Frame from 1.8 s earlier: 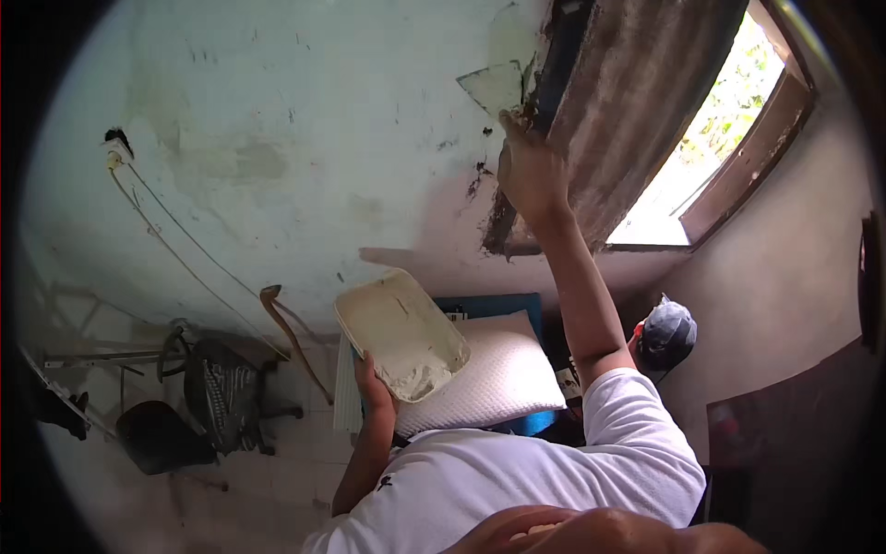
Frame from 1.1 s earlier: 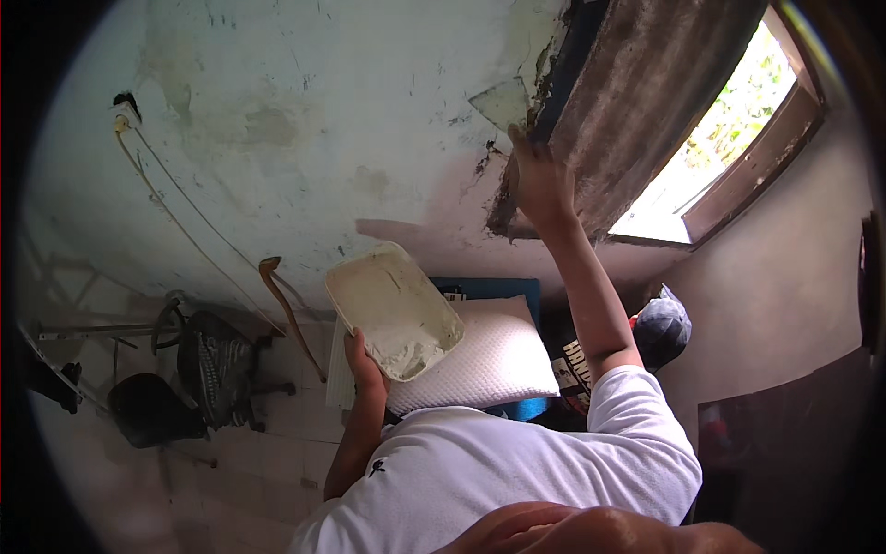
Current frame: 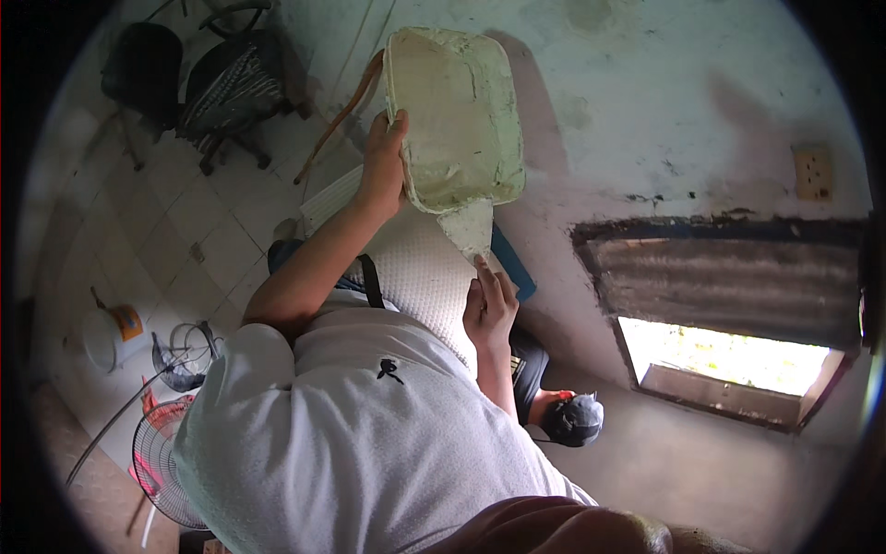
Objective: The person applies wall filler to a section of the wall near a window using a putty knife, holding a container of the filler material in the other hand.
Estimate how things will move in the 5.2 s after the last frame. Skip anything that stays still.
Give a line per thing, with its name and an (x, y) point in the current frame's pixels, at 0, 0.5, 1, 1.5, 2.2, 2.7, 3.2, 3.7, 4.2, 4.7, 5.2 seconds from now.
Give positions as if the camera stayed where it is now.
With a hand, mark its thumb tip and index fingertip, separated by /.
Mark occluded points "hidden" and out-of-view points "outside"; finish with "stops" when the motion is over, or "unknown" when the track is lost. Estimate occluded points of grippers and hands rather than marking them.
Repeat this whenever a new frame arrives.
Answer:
cream plastic filler tub: (454, 119) (376, 75) (380, 96) (401, 105) (359, 138) (368, 160) (367, 108) (392, 152) (410, 174) (473, 200) (467, 195)
putty knife with wooden handle: (473, 241) (437, 227) (426, 210) (457, 265) (376, 222) (369, 244) (384, 193) (403, 202) (448, 208) (525, 258) (514, 268)
left hand: (400, 113)/(413, 110) (312, 76)/(337, 72) (347, 79)/(356, 82) (352, 79)/(382, 90) (333, 132)/(350, 105) (355, 170)/(356, 145) (349, 116)/(350, 98) (367, 132)/(383, 140) (384, 157)/(402, 159) (440, 196)/(456, 191) (438, 195)/(447, 188)
right hand: (480, 283)/(479, 257) (434, 266)/(449, 245) (408, 232)/(410, 226) (431, 283)/(443, 271) (388, 260)/(397, 243) (390, 271)/(387, 259) (400, 225)/(393, 211) (385, 226)/(396, 216) (429, 242)/(441, 226) (519, 297)/(522, 273) (508, 302)/(507, 280)

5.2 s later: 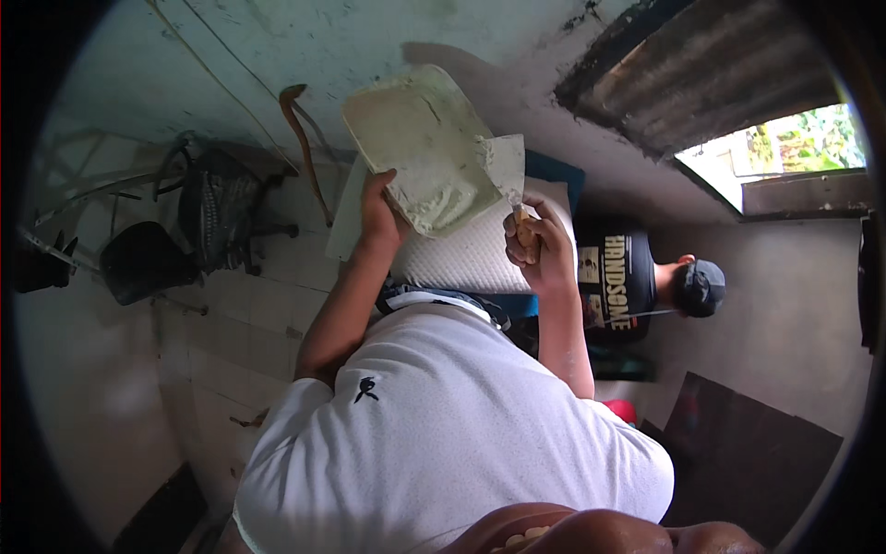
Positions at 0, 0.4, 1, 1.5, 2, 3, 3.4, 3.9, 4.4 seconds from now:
cream plastic filler tub: (421, 150) (441, 143) (430, 155) (427, 154) (430, 157) (430, 158) (432, 158) (439, 156) (440, 157)
putty knife with wooden handle: (511, 184) (564, 104) outside outside outside outside (660, 8) (676, 16) outside
left hand: (390, 175)/(402, 157) (408, 168)/(418, 143) (394, 179)/(412, 154) (393, 180)/(409, 153) (398, 187)/(408, 157) (394, 184)/(409, 157) (397, 183)/(411, 156) (402, 181)/(412, 158) (405, 182)/(422, 155)
right hand: (528, 224)/(514, 201) (559, 150)/(560, 122) (627, 15)/outside (631, 15)/outside (621, 36)/(633, 16) (634, 33)/(649, 13) (649, 33)/(665, 16) (661, 43)/(673, 27) (625, 30)/(634, 13)

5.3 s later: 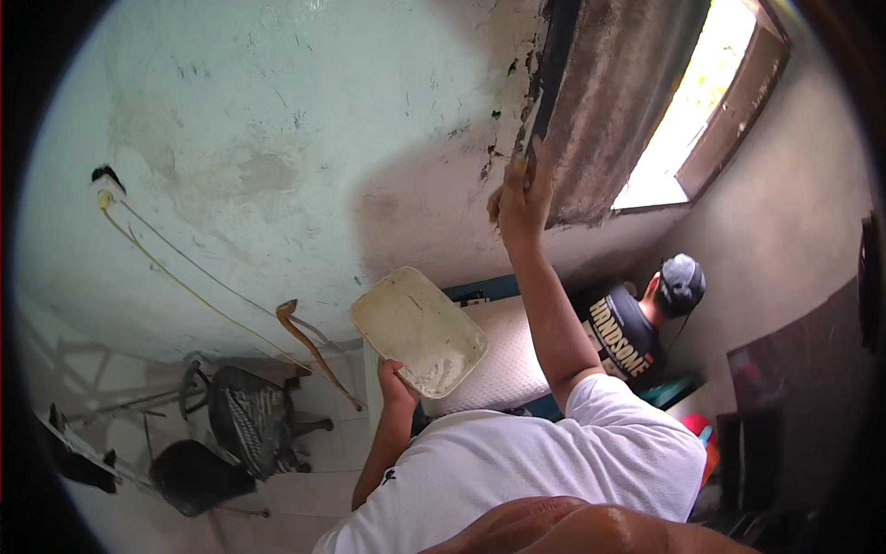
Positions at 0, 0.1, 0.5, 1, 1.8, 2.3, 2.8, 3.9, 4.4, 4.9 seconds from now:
cream plastic filler tub: (418, 332) (413, 334) (386, 348) (355, 339) (369, 337) (362, 344) (356, 342) (354, 346) (361, 356) (366, 349)
putty knife with wooden handle: (527, 136) (525, 125) (513, 81) (482, 108) (469, 65) (490, 53) (519, 69) (469, 145) (470, 138) (471, 101)
left hand: (398, 362)/(402, 337) (392, 363)/(395, 338) (360, 370)/(373, 349) (328, 361)/(343, 341) (339, 357)/(355, 339) (335, 362)/(350, 343) (329, 367)/(342, 346) (329, 374)/(342, 354) (337, 381)/(347, 362) (342, 377)/(352, 355)
right hand: (517, 161)/(531, 138) (510, 141)/(526, 122) (484, 82)/(525, 79) (452, 110)/(488, 105) (432, 77)/(467, 66) (450, 58)/(480, 51) (491, 78)/(515, 75) (460, 182)/(473, 155) (462, 169)/(468, 145) (465, 137)/(472, 112)

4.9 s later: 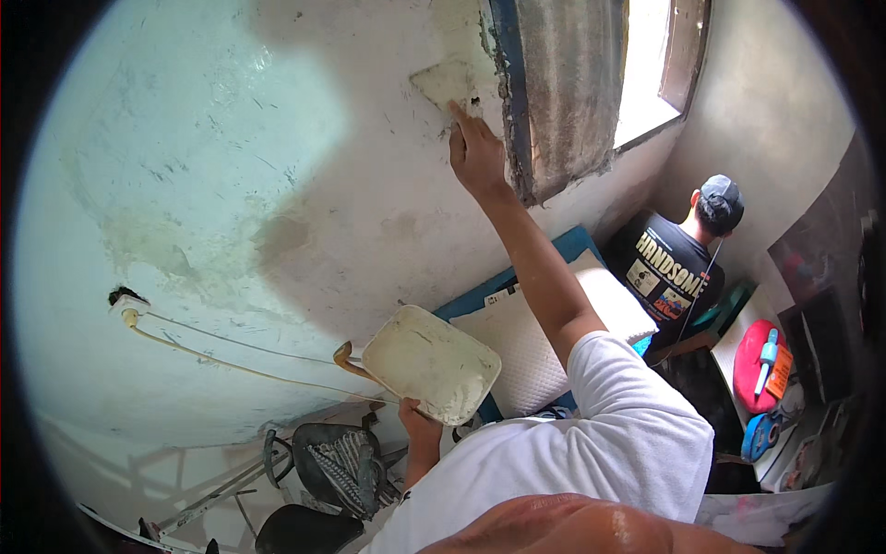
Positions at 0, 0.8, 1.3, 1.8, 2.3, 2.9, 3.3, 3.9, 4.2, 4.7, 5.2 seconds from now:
cream plastic filler tub: (431, 364) (430, 358) (420, 317) (414, 325) (414, 342) (421, 352) (425, 348) (427, 362) (426, 366) (431, 368) (445, 358)
putty knife with wooden handle: (447, 94) (437, 50) (484, 244) (516, 350) (508, 345) (447, 344) (464, 343) (473, 340) (484, 359) (491, 357) (496, 368)
left hand: (416, 399)/(419, 375) (420, 395)/(419, 367) (414, 360)/(406, 332) (415, 358)/(396, 330) (407, 374)/(392, 348) (406, 383)/(400, 362) (408, 377)/(406, 360) (412, 389)/(404, 374) (407, 390)/(399, 376) (413, 384)/(400, 373) (422, 369)/(414, 359)
right hand: (454, 131)/(452, 105) (446, 87)/(442, 61) (501, 278)/(489, 259) (540, 353)/(530, 354) (533, 341)/(517, 333) (483, 351)/(461, 345) (500, 344)/(482, 341) (504, 341)/(489, 334) (510, 357)/(500, 352) (508, 347)/(499, 340) (518, 357)/(505, 354)

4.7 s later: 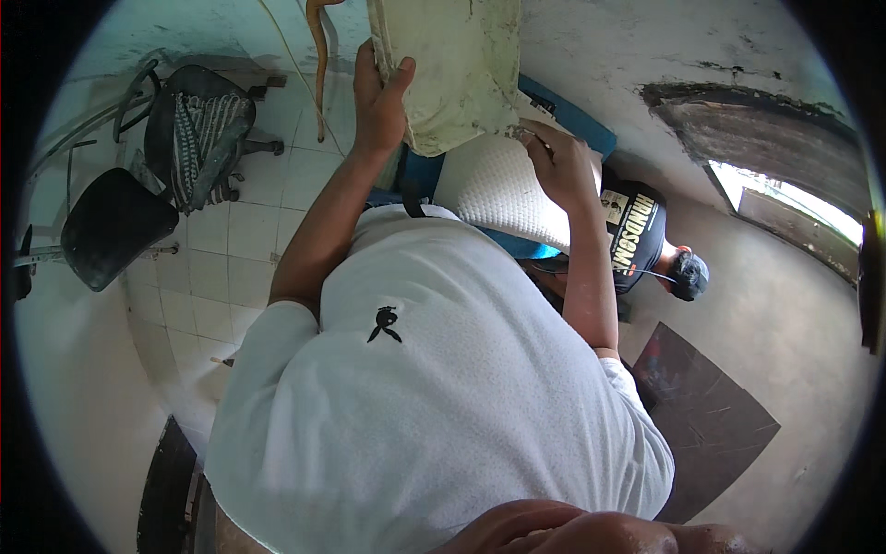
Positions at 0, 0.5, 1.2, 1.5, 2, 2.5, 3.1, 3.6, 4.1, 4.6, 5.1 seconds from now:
cream plastic filler tub: (446, 64) (459, 71) (457, 58) (440, 51) (514, 57) (507, 79) (485, 75) (484, 81) (496, 87) (491, 85) (487, 88)
putty knife with wooden handle: (501, 122) (489, 136) (479, 136) (502, 116) (654, 85) (774, 80) (780, 55) (758, 63) (777, 100) (756, 67) (774, 102)
left hand: (408, 59)/(398, 35) (428, 55)/(423, 39) (448, 58)/(426, 38) (422, 54)/(398, 45) (475, 46)/(475, 37) (471, 70)/(468, 57) (450, 67)/(447, 56) (449, 75)/(445, 62) (461, 80)/(458, 66) (456, 79)/(454, 66) (452, 81)/(450, 70)
right hand: (531, 135)/(526, 119) (522, 152)/(513, 135) (506, 145)/(493, 133) (532, 138)/(516, 128) (645, 122)/(646, 94) (747, 86)/(770, 89) (750, 67)/(768, 63) (727, 78)/(751, 75) (763, 108)/(768, 101) (738, 70)/(736, 60) (746, 93)/(753, 89)

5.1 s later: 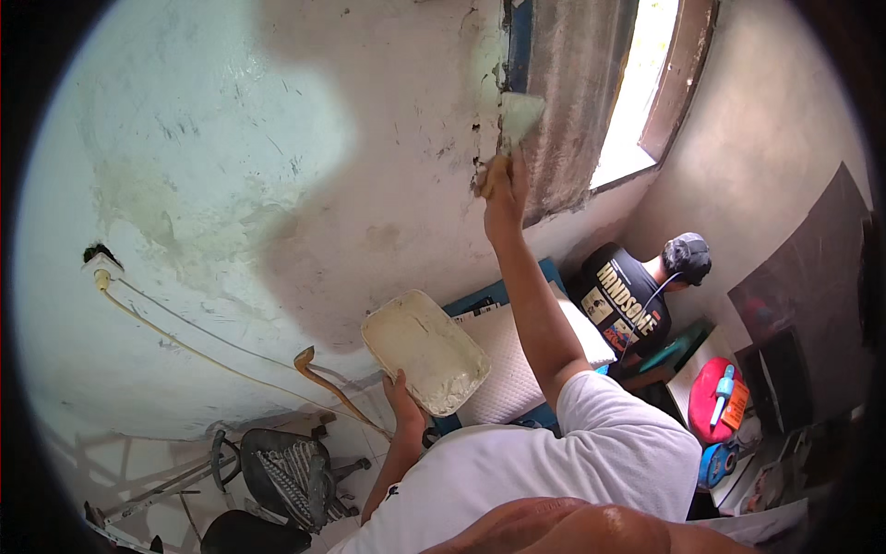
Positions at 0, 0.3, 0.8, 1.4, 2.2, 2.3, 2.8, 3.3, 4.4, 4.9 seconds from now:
cream plastic filler tub: (425, 352) (421, 358) (413, 366) (412, 362) (402, 367) (401, 369) (384, 376) (391, 376) (390, 363) (365, 334)
putty knife with wooden handle: (512, 130) (478, 90) (450, 114) (487, 65) (480, 66) (492, 60) (498, 95) (485, 74) (445, 157) (434, 311)
left hand: (401, 370)/(398, 361) (395, 374)/(393, 363) (384, 381)/(385, 370) (386, 376)/(387, 365) (374, 381)/(378, 371) (372, 380)/(377, 369) (354, 387)/(361, 378) (363, 385)/(368, 377) (356, 373)/(364, 362) (329, 347)/(339, 333)
right hand: (499, 163)/(500, 148) (459, 124)/(482, 97) (434, 155)/(456, 127) (461, 93)/(481, 69) (453, 80)/(468, 73) (463, 73)/(482, 66) (469, 105)/(494, 97) (453, 88)/(477, 76) (436, 173)/(450, 156) (451, 349)/(442, 315)

